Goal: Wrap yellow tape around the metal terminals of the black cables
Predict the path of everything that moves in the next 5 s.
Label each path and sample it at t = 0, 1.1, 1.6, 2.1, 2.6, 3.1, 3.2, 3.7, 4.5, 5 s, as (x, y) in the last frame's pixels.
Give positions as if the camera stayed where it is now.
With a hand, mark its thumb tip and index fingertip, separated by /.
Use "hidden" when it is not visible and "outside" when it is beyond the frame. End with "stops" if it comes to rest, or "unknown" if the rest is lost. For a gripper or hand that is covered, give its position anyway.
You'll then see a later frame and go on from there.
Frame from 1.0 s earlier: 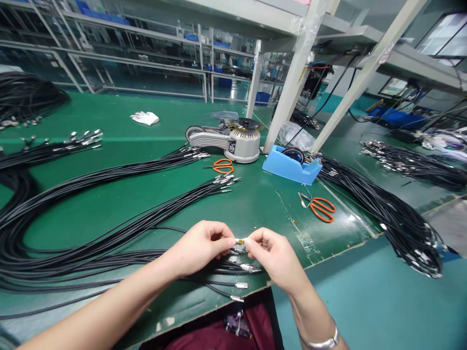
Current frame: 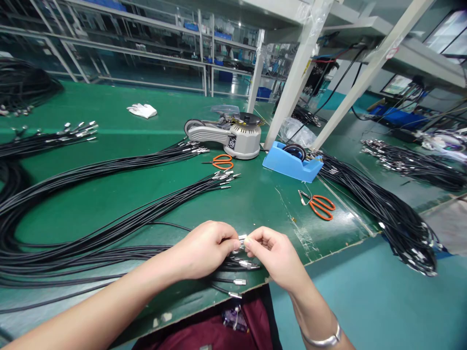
black cable with metal terminal: hidden hidden hidden (216, 176) (230, 173) (234, 174) (238, 173) (237, 174) (241, 204) (243, 203)
orange-handled scissors: (318, 205) (318, 205) (318, 205) (318, 205) (318, 205) (318, 205) (318, 205) (318, 205) (328, 218) (323, 220)
left hand: (240, 242)/(235, 256) (214, 194)/(216, 199) (211, 185)/(213, 189) (212, 183)/(216, 188) (222, 179)/(225, 177) (229, 181)/(233, 180) (236, 178)/(240, 176) (233, 180)/(239, 180) (241, 209)/(243, 206) (242, 208)/(243, 206)
right hand: (246, 242)/(248, 249) (256, 251)/(252, 255) (233, 174)/(235, 184) (238, 176)/(236, 175) (241, 166)/(241, 173) (242, 165)/(244, 175) (242, 165)/(244, 175) (239, 164)/(239, 177) (328, 216)/(328, 213) (320, 216)/(319, 212)

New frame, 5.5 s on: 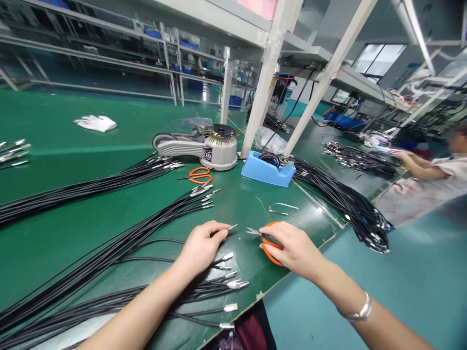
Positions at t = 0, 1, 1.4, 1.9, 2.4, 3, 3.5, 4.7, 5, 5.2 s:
black cable with metal terminal: (231, 227) (237, 241) stops
orange-handled scissors: (269, 240) (257, 239) stops
left hand: (229, 232)/(234, 232) (231, 241)/(234, 248) stops
right hand: (266, 244)/(259, 233) (254, 244)/(248, 236) (254, 242)/(249, 236) (254, 244)/(248, 237) (254, 243)/(248, 237) (256, 244)/(250, 237) stops

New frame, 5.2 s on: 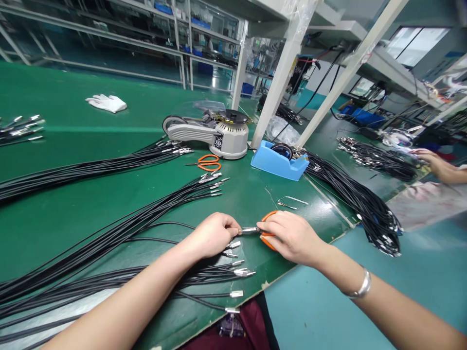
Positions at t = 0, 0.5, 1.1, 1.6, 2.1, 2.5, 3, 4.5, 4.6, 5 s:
black cable with metal terminal: (245, 230) (243, 231) (242, 230) (241, 224) (239, 206) (235, 203) (237, 204) (233, 208) (235, 210) (243, 216)
orange-handled scissors: (267, 229) (264, 230) (263, 230) (282, 225) (290, 249) (286, 251) (310, 213) (309, 204) stops
piece of yellow tape: hidden hidden hidden hidden hidden hidden hidden hidden (241, 138) (250, 225)
left hand: (239, 231)/(241, 239) (236, 232)/(241, 239) (232, 234)/(237, 238) (239, 225)/(242, 233) (237, 212)/(237, 208) (235, 209)/(232, 208) (239, 212)/(236, 210) (230, 213)/(232, 211) (231, 214)/(233, 212) (238, 220)/(241, 221)
right hand: (265, 235)/(258, 227) (264, 236)/(255, 229) (264, 233)/(255, 228) (276, 224)/(272, 219) (278, 238)/(267, 236) (271, 243)/(264, 235) (301, 211)/(299, 198) unknown

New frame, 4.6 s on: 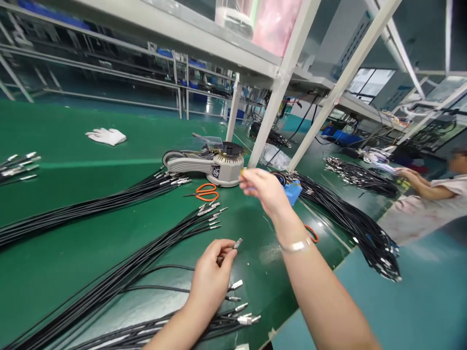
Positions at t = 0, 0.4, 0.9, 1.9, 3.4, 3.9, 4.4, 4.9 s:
black cable with metal terminal: (238, 244) (246, 251) (249, 253) (250, 252) (245, 251) (245, 251) (246, 269) (254, 266)
piece of yellow tape: (242, 174) (255, 261) (251, 258) (251, 257) (247, 252) (247, 252) (249, 269) (257, 266)
left hand: (235, 249)/(236, 247) (242, 257)/(245, 257) (243, 262)/(247, 268) (243, 262)/(252, 261) (246, 254)/(242, 266) (249, 256)/(244, 267) (247, 274)/(235, 288) (257, 271)/(248, 286)
right hand: (251, 189)/(248, 191) (256, 263)/(252, 265) (253, 260)/(252, 265) (251, 261)/(250, 266) (250, 257)/(248, 261) (250, 255)/(248, 259) (252, 271)/(251, 262) (262, 267)/(260, 269)

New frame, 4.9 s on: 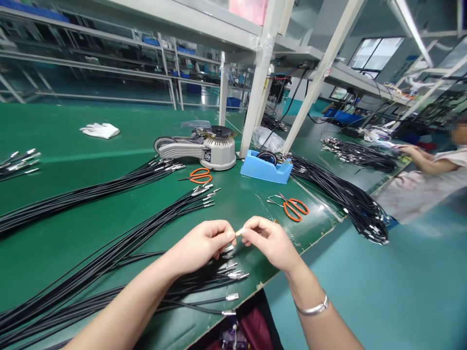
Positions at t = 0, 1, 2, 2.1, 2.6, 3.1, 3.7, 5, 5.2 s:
black cable with metal terminal: (238, 232) (230, 249) (245, 248) (246, 249) (245, 265) (224, 253) stops
piece of yellow tape: (239, 231) (244, 241) (247, 247) (247, 248) hidden hidden hidden hidden hidden
left hand: (239, 234)/(231, 248) (219, 252)/(224, 253) (246, 250)/(244, 261) (246, 250)/(245, 261) (236, 249)/(237, 257) (194, 207)/(197, 213) (197, 204)/(201, 206) (196, 198)/(203, 198) (208, 203)/(213, 198)
right hand: (244, 232)/(243, 235) (248, 240)/(251, 246) (251, 247)/(251, 252) (251, 248)/(252, 254) (254, 265)/(256, 275) (220, 211)/(218, 210) (210, 195)/(210, 201) (212, 191)/(212, 199) (211, 193)/(216, 201)

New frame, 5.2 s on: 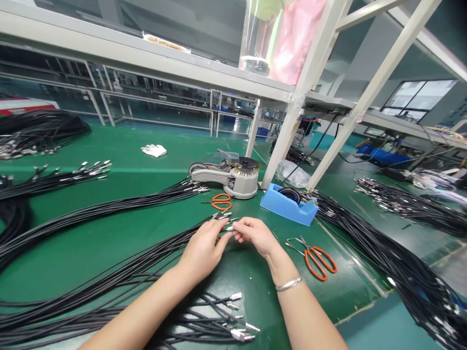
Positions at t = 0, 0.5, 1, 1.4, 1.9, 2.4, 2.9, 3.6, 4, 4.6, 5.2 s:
black cable with metal terminal: (229, 227) (232, 232) (231, 240) (231, 242) (232, 241) (232, 240) (237, 240) stops
piece of yellow tape: hidden hidden hidden hidden hidden (251, 173) (240, 252) (237, 245) stops
left hand: (228, 233)/(233, 229) (226, 236)/(232, 234) (229, 243)/(235, 244) (229, 244)/(233, 246) (228, 243)/(234, 245) (226, 244)/(230, 243) (230, 246)/(234, 246) (230, 252)/(236, 255) (230, 252)/(237, 254) (231, 252)/(238, 252) (228, 250)/(239, 243)
right hand: (232, 224)/(235, 233) (244, 215)/(242, 218) (272, 184)/(270, 183) (254, 168)/(253, 171) (258, 171)/(256, 174) (255, 163)/(255, 165) (245, 252)/(242, 256) (240, 248)/(235, 253) (241, 247)/(236, 252) (241, 246)/(235, 251) (242, 247)/(234, 248)

